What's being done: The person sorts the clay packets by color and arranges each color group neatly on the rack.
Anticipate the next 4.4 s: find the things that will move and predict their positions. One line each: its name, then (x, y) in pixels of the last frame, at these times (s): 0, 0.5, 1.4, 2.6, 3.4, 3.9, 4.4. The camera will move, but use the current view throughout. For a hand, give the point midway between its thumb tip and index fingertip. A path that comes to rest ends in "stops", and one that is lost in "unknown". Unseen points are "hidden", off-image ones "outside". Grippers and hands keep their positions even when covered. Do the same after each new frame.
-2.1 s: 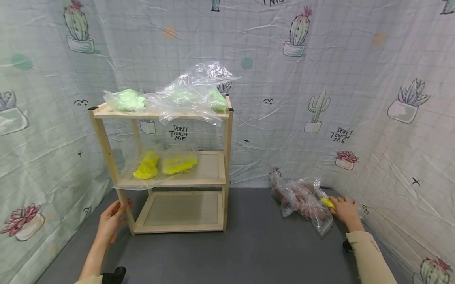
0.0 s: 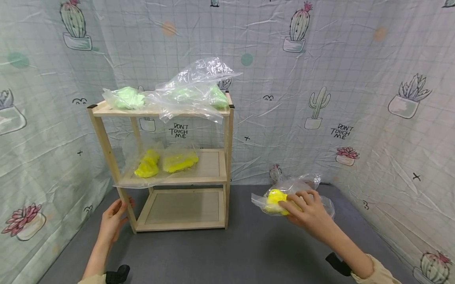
yellow clay in clear plastic bag: (278, 200) (247, 197) (188, 170) (204, 165) (206, 161) stops
right hand: (282, 210) (253, 207) (198, 175) (200, 183) (200, 183) (200, 183) (221, 197)

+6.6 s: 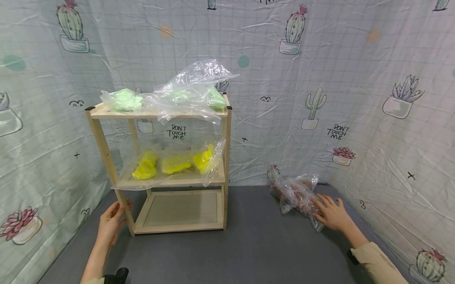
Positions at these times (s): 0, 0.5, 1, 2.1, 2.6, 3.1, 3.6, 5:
lumpy brown clay in clear plastic bag: (311, 207) (310, 207) (307, 207) (305, 208) (306, 210) (305, 215) (294, 220) (234, 233)
right hand: (312, 208) (308, 209) (308, 212) (310, 217) (315, 220) (316, 226) (305, 232) (243, 241)

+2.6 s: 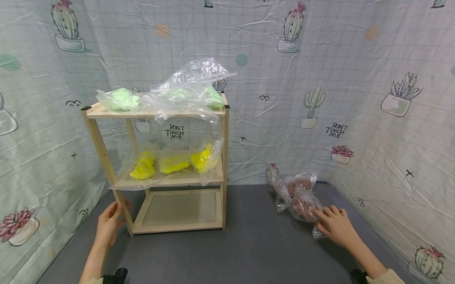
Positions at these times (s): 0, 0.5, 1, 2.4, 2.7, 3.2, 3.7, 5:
lumpy brown clay in clear plastic bag: (305, 209) (304, 214) (293, 219) (232, 234) (220, 234) (204, 223) (200, 217) (191, 214)
right hand: (314, 219) (315, 225) (304, 230) (242, 241) (229, 242) (209, 228) (199, 222) (190, 228)

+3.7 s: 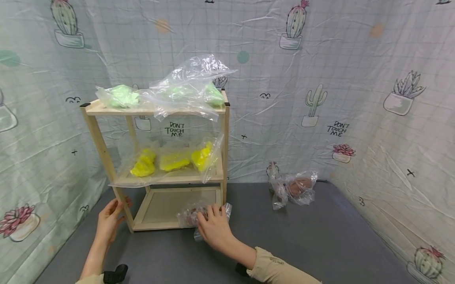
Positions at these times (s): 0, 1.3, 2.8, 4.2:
lumpy brown clay in clear plastic bag: (200, 215) (191, 212) (175, 205) (159, 206)
right hand: (199, 220) (190, 225) (173, 228) (169, 229)

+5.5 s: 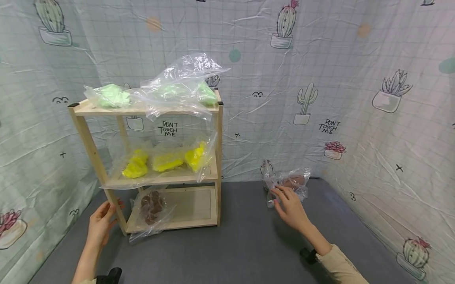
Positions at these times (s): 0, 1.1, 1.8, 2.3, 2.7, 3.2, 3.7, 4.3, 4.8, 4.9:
brown clay in clear plastic bag: (272, 185) (270, 183) (271, 181) (269, 181) (268, 181) (267, 183) (267, 188) (264, 198) (263, 205) (263, 205)
right hand: (271, 196) (268, 193) (267, 195) (263, 191) (259, 194) (260, 196) (260, 202) (262, 212) (259, 220) (259, 220)

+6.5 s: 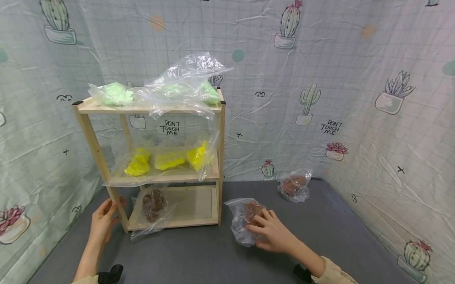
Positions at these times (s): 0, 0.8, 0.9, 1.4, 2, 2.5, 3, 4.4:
brown clay in clear plastic bag: (252, 215) (230, 223) (226, 223) (211, 220) (195, 208) (189, 198) (184, 197) (184, 199)
right hand: (248, 237) (227, 250) (223, 252) (205, 249) (189, 228) (183, 212) (178, 211) (179, 215)

